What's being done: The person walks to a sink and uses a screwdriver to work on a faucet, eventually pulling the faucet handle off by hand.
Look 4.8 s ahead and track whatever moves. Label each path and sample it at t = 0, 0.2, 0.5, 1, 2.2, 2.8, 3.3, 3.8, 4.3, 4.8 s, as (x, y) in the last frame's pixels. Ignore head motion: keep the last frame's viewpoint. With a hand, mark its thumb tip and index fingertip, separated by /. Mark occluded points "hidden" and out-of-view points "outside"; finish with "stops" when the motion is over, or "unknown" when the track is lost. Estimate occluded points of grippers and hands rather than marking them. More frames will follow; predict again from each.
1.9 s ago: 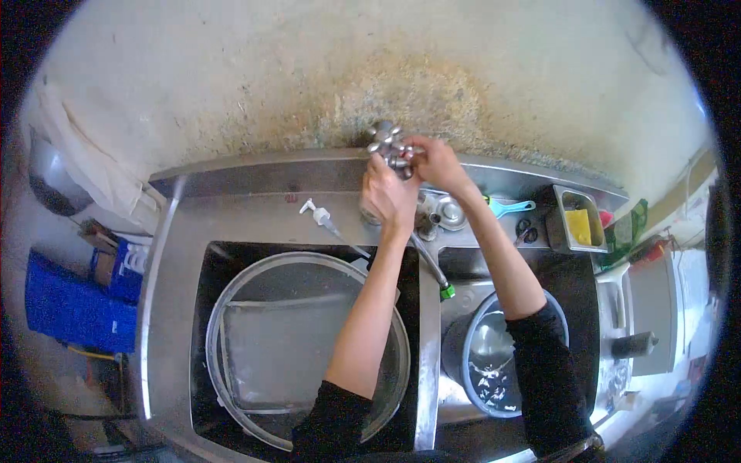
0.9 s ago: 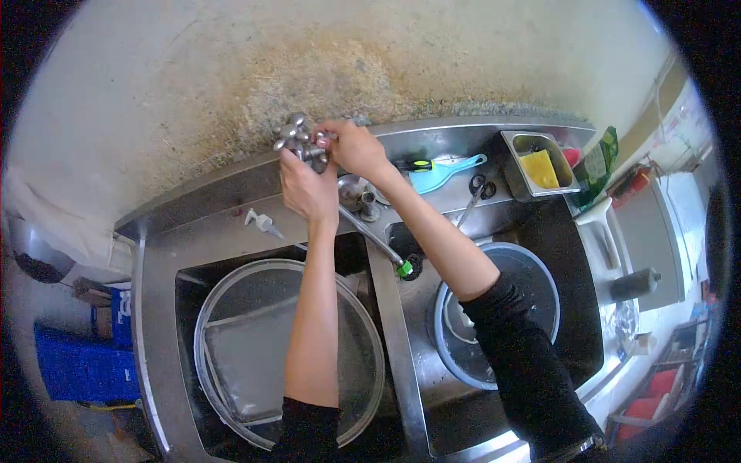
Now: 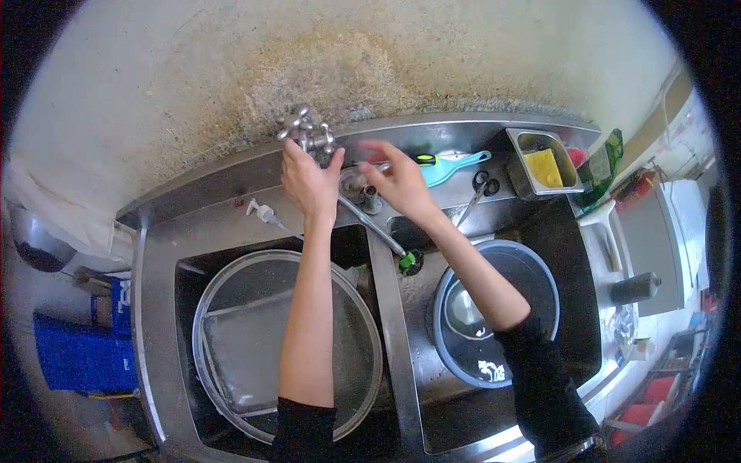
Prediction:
left hand: (340, 148)/(292, 135) (341, 155)/(289, 135) (324, 210)/(279, 193) (287, 352)/(265, 335) (287, 425)/(274, 416) (299, 413)/(287, 404) (299, 412)/(288, 402) (304, 419)/(293, 410) (317, 395)/(303, 382) (473, 382)/(473, 359)
right hand: (364, 165)/(366, 144) (431, 258)/(427, 243) (493, 311)/(488, 304) (491, 335)/(487, 328) (475, 365)/(478, 363) (477, 361)/(479, 362) (476, 361)/(478, 358) (398, 252)/(396, 234) (463, 292)/(464, 284) (510, 302)/(512, 296)

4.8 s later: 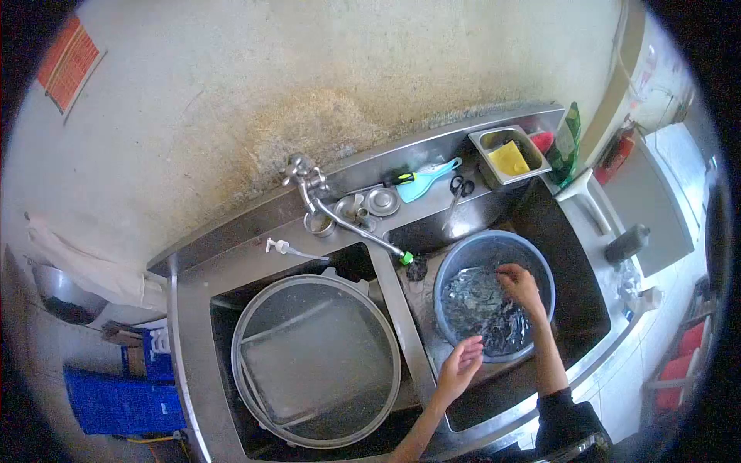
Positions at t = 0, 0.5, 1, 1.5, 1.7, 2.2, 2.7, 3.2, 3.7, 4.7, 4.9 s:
left hand: (477, 354)/(473, 335) (453, 311)/(457, 304) (293, 187)/(275, 184) (293, 151)/(305, 152) stops
right hand: (500, 281)/(501, 276) (455, 297)/(455, 302) (335, 184)/(327, 168) (319, 179)/(316, 173) (320, 180)/(313, 172) (324, 183)/(312, 174) (326, 180)/(313, 174) (323, 179)/(313, 171) stops

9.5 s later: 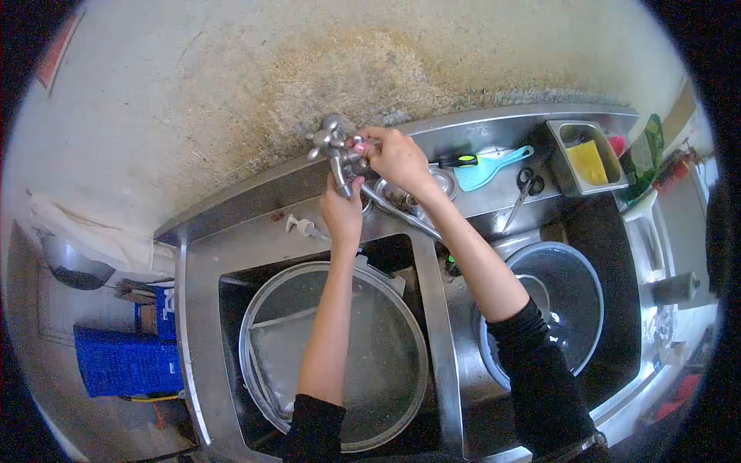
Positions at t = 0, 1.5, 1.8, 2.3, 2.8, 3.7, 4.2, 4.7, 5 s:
left hand: (359, 181)/(345, 173) (366, 163)/(347, 123) (362, 163)/(347, 129) (362, 169)/(335, 114) (353, 170)/(342, 116) (352, 169)/(339, 122) (349, 168)/(340, 120) (349, 168)/(339, 123) (345, 166)/(319, 112)
right hand: (359, 144)/(362, 138) (375, 164)/(363, 156) (371, 165)/(361, 158) (373, 147)/(365, 141) (366, 165)/(353, 161) (370, 157)/(350, 145) (356, 145)/(356, 148) (360, 145)/(358, 148) (355, 146)/(351, 139)

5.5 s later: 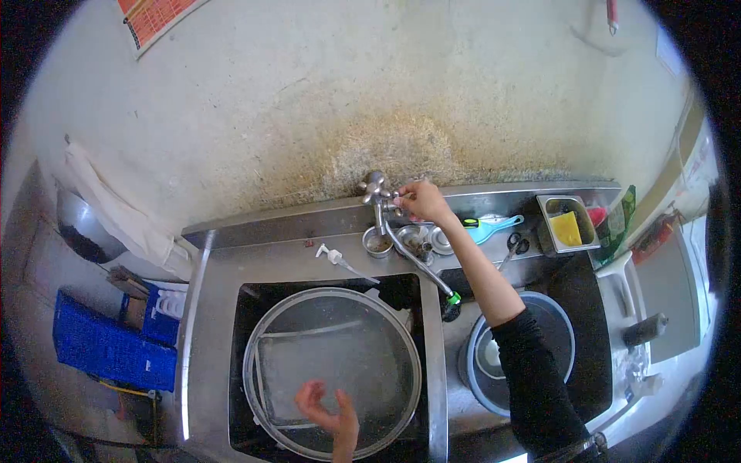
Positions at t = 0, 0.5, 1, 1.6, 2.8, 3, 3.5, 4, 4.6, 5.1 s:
left hand: (341, 387)/(307, 381) (346, 390)/(319, 382) (379, 376)/(362, 365) (381, 322)/(371, 309) (380, 202)/(374, 201) stops
right hand: (396, 199)/(400, 195) (404, 196)/(404, 185) (422, 202)/(419, 191) (404, 217)/(400, 194) (396, 201)/(394, 194) (394, 198)/(396, 195) (394, 199)/(397, 190) (397, 204)/(397, 193) stops

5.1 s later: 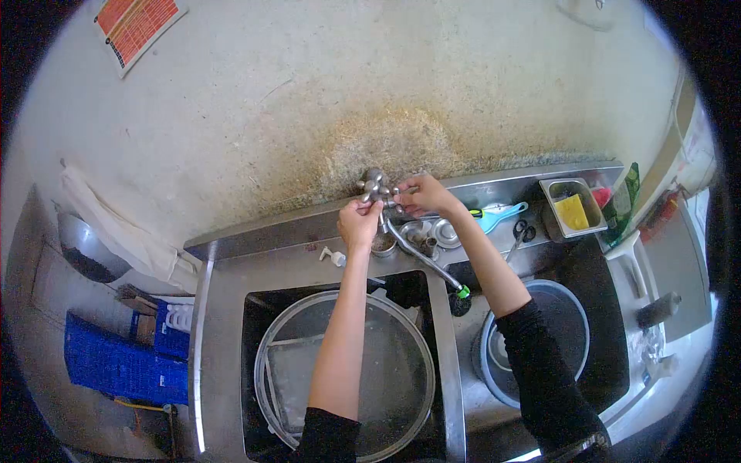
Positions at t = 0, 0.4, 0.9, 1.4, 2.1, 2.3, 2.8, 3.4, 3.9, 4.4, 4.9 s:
right hand: (395, 196)/(398, 193) (397, 201)/(395, 190) (398, 199)/(399, 190) (402, 205)/(398, 196) (408, 207)/(402, 184) (419, 210)/(412, 189) (406, 204)/(407, 182) (404, 207)/(398, 198) (393, 197)/(399, 195) (392, 196)/(398, 191) (423, 195)/(422, 182)

